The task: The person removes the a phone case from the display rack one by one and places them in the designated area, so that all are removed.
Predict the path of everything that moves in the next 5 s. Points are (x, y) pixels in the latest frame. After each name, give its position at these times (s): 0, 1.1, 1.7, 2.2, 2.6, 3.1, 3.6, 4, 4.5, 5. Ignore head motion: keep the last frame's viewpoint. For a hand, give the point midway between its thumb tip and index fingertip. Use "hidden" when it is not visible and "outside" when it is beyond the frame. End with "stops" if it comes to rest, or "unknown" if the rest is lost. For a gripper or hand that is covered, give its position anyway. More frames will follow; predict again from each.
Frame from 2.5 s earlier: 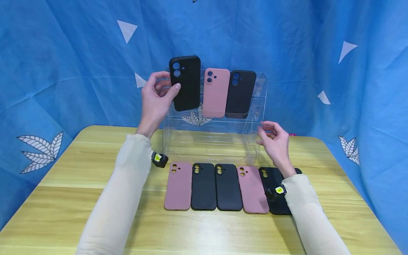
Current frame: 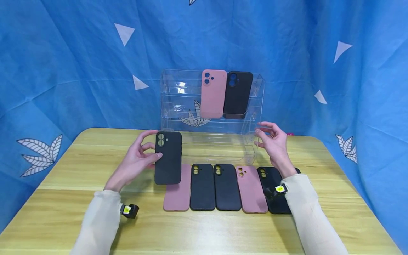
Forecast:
black phone case: (168, 158) (153, 180) (153, 186) stops
left hand: (162, 142) (149, 164) (152, 168) (152, 171) (153, 173) (153, 172) (156, 159) (164, 144) (176, 120) (191, 107)

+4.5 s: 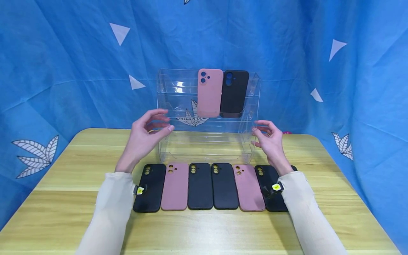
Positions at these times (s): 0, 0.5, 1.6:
left hand: (172, 120) (187, 106) (204, 92)

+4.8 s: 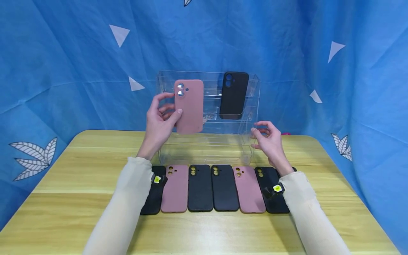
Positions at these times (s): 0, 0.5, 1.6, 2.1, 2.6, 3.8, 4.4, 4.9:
pink phone case: (189, 106) (178, 121) (157, 140) (143, 153) (132, 168) (123, 188) stops
left hand: (179, 102) (168, 115) (149, 131) (135, 143) (126, 154) (121, 175) (122, 180) (124, 163)

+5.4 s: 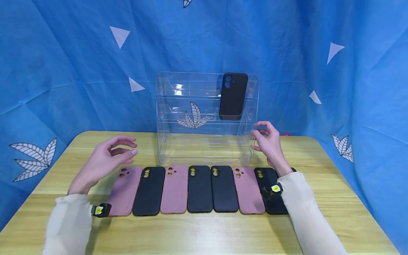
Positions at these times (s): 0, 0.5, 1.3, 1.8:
left hand: (138, 146) (156, 131) (188, 114) (204, 103)

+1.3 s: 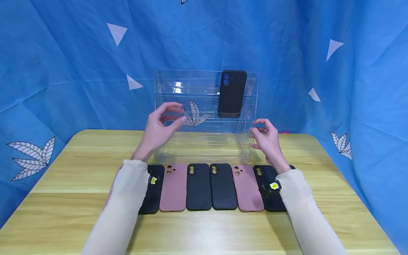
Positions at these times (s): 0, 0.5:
left hand: (186, 112) (203, 101)

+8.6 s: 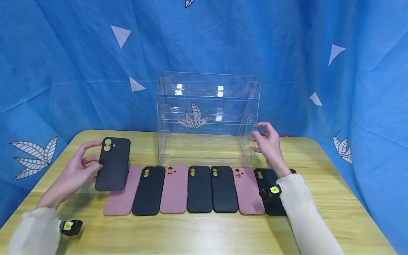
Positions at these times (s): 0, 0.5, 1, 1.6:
black phone case: (113, 164) (98, 179) (96, 188) (97, 190)
left hand: (105, 151) (94, 165) (94, 173) (96, 180)

